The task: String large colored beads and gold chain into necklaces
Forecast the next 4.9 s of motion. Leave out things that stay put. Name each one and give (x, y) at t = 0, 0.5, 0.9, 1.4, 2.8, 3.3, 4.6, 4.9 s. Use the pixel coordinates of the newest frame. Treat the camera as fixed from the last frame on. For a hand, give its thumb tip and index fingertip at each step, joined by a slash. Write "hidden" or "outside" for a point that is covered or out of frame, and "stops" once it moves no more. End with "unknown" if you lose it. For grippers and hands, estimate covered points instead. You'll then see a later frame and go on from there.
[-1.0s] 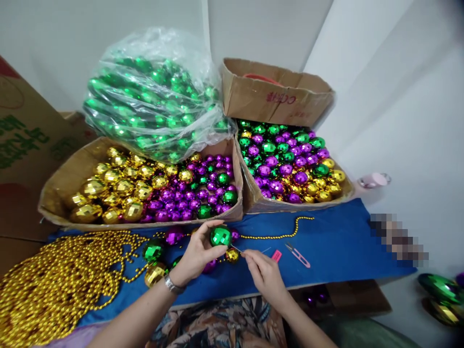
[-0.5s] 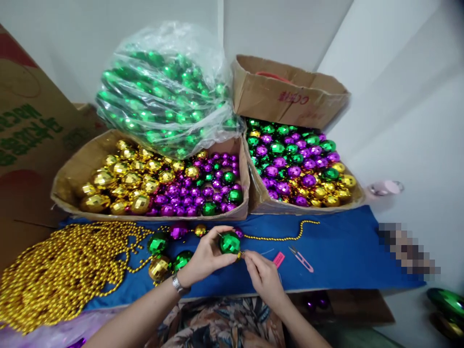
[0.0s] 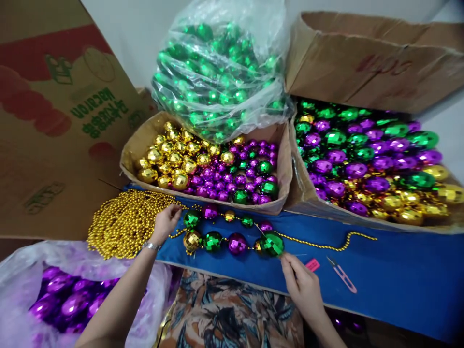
green faceted bead: (272, 245) (266, 244) (266, 244) (270, 244) hidden (332, 264) (273, 246) (269, 243)
long threading needle: (261, 231) (247, 232) (243, 231) (247, 229) (298, 236) (317, 228) outside (455, 251)
necklace of large colored beads and gold chain: (218, 234) (218, 234) (218, 234) (218, 234) (218, 234) (218, 234) (227, 233) (223, 230)
left hand: (183, 211)/(184, 211) (183, 204)/(184, 205) (235, 214)/(236, 218) (238, 216)/(240, 218) (296, 241)/(298, 242) (303, 264)/(310, 251) (247, 251)/(260, 235) (243, 247)/(254, 236)
right hand: (285, 263)/(277, 257) (277, 262)/(268, 259) (274, 262)/(264, 257) (276, 260)/(267, 257) (299, 255)/(295, 240) (323, 254)/(307, 246) (445, 273)/(421, 262) (425, 268)/(404, 259)

